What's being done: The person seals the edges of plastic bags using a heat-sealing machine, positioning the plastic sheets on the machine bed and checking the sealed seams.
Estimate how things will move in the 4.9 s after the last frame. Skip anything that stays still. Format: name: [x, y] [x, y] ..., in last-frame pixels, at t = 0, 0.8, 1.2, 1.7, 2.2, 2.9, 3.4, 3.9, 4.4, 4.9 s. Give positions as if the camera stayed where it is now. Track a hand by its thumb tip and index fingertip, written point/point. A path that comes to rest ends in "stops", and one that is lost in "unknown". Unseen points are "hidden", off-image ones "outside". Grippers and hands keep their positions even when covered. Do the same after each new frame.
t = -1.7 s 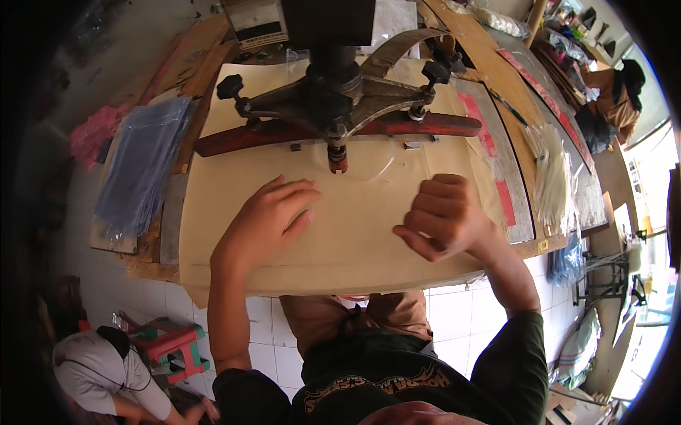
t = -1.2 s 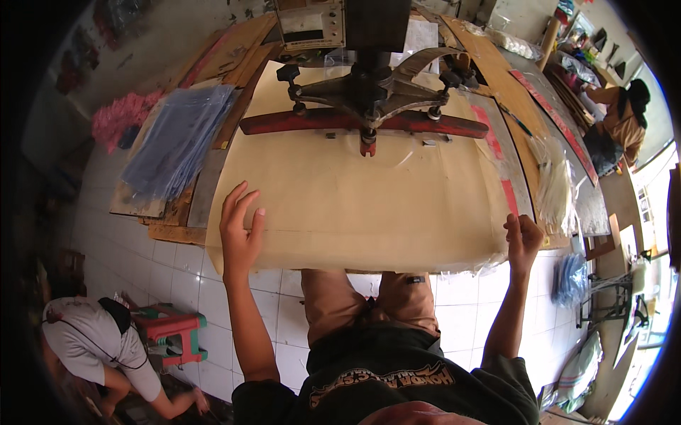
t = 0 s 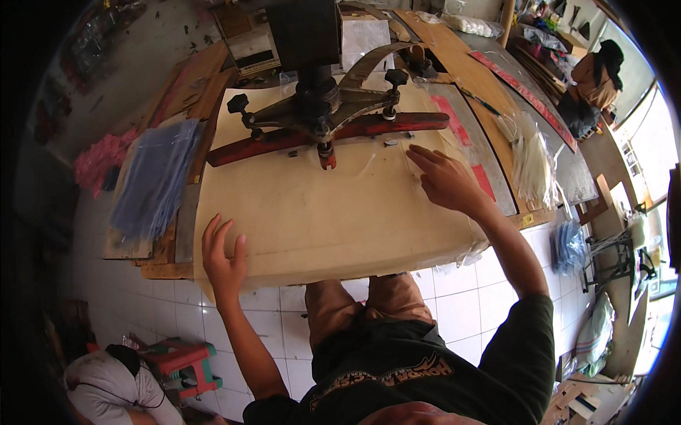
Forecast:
right hand: [427, 177]/[412, 151] [432, 193]/[419, 175] [490, 215]/[484, 210] [482, 211]/[477, 206] [477, 207]/[473, 201] stops

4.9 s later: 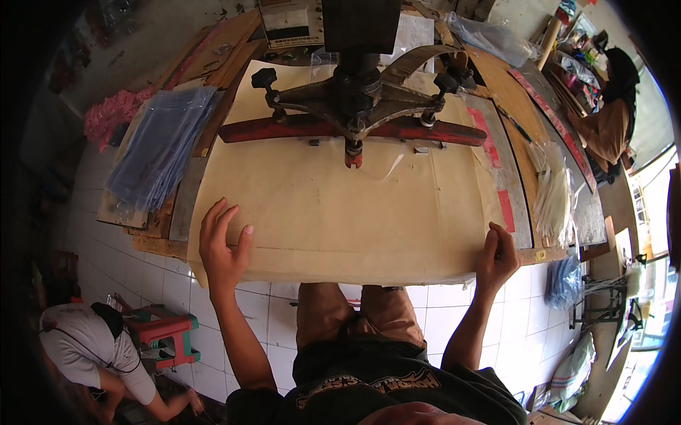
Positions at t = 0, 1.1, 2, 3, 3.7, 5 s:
clear plastic bag with handles: [368, 140] [368, 140] [368, 140] [371, 129] [368, 136] [381, 266]
right hand: [495, 232]/[492, 225] [495, 231]/[492, 224] [482, 222]/[481, 214] [415, 149]/[409, 136] [409, 151]/[407, 142] [530, 199]/[534, 195]

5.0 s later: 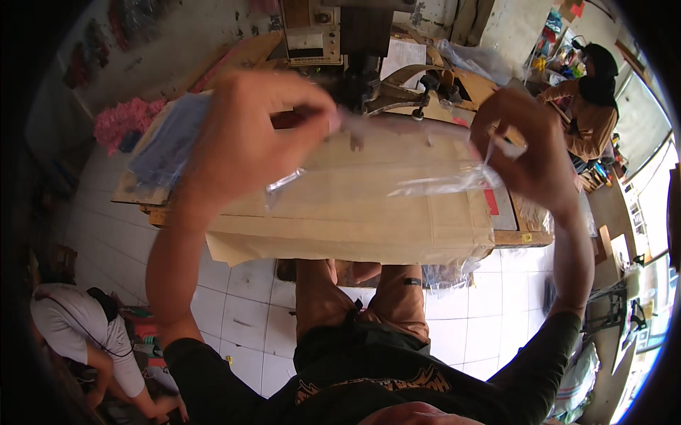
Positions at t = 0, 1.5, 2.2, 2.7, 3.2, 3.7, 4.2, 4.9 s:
clear plastic bag with handles: [378, 170] [391, 193] [380, 244] [383, 233] [387, 232] [377, 256] [381, 246] [383, 239]
left hand: [322, 125]/[324, 112] [291, 92]/[319, 71] [326, 244]/[299, 200] [312, 232]/[291, 193] [324, 230]/[302, 202] [305, 245]/[298, 234] [305, 224]/[310, 202] [306, 212]/[315, 198]
right hand: [478, 137]/[480, 133] [461, 104]/[444, 85] [473, 201]/[451, 169] [450, 228]/[454, 197] [461, 224]/[464, 211] [474, 241]/[474, 231] [467, 223]/[463, 208] [468, 219]/[463, 208]

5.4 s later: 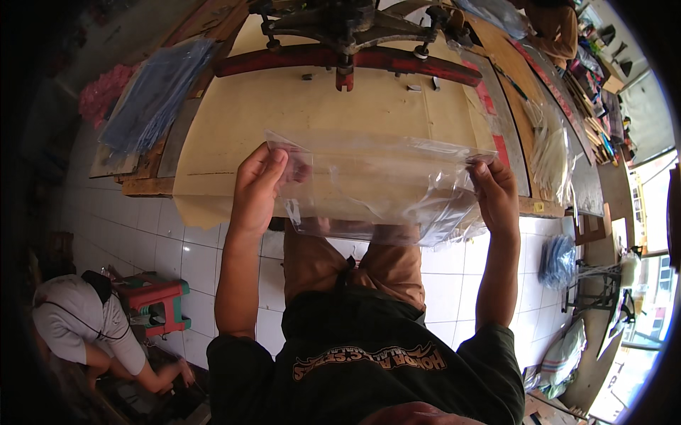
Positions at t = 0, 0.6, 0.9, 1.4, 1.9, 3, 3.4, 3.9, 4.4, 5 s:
clear plastic bag with handles: [378, 188] [379, 181] [376, 185] [381, 162] [396, 170] [310, 65] [356, 103] [368, 213] [369, 162] [369, 160]
left hand: [279, 151]/[295, 148] [269, 145]/[290, 154] [263, 140]/[276, 176] [299, 146]/[303, 148] [358, 120]/[353, 109] [327, 166]/[336, 151] [283, 204]/[280, 194] [293, 270]/[284, 270] [279, 209]/[268, 210] [276, 178]/[265, 181]
right hand: [478, 162]/[469, 160] [483, 155]/[463, 161] [481, 156]/[462, 169] [492, 142]/[482, 141] [373, 121]/[376, 89] outside [509, 152]/[496, 141] [460, 257]/[455, 259] [456, 195]/[453, 205] [487, 162]/[470, 170]

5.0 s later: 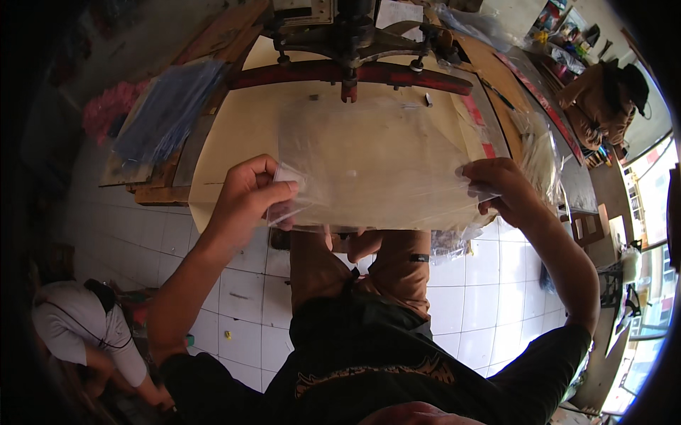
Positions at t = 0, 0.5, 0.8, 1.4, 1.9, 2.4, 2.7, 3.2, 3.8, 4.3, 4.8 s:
clear plastic bag with handles: [372, 165] [373, 150] [373, 121] [372, 101] [368, 103] [367, 90] [367, 85] [363, 78] [363, 76] [362, 75] [366, 79]
left hand: [294, 180]/[284, 183] [289, 162]/[278, 166] [290, 123]/[278, 129] [302, 99]/[294, 104] [306, 113]/[299, 116] [304, 98]/[303, 97] [301, 99]/[301, 94] [302, 93]/[301, 90] [317, 102]/[304, 87] [318, 113]/[306, 87] [320, 114]/[305, 91]
right hand: [474, 163]/[461, 172] [476, 153]/[463, 161] [469, 124]/[458, 132] [450, 102]/[445, 108] [431, 112]/[430, 119] [429, 106]/[427, 99] [425, 99]/[427, 93] [426, 94]/[425, 82] [418, 91]/[422, 79] [418, 91]/[422, 76] [434, 114]/[428, 99]

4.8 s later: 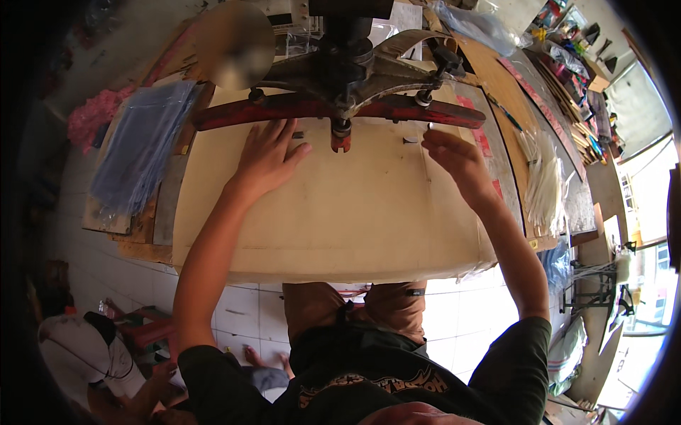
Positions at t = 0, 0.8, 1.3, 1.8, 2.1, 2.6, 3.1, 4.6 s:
clear plastic bag with handles: [360, 104] [355, 121] [361, 125] [356, 129] [364, 134] [365, 135] [331, 133] [353, 123]
left hand: [306, 148]/[288, 117] [288, 152]/[288, 126] [293, 151]/[291, 126] [290, 157]/[286, 130] [290, 160]/[285, 131] [291, 162]/[286, 133] [295, 161]/[287, 131] [289, 161]/[283, 128]
right hand: [439, 148]/[432, 127] [416, 156]/[417, 129] [414, 161]/[418, 129] [416, 164]/[421, 131] [415, 166]/[423, 130] [417, 165]/[423, 131] [418, 165]/[424, 134] [553, 143]/[552, 145]

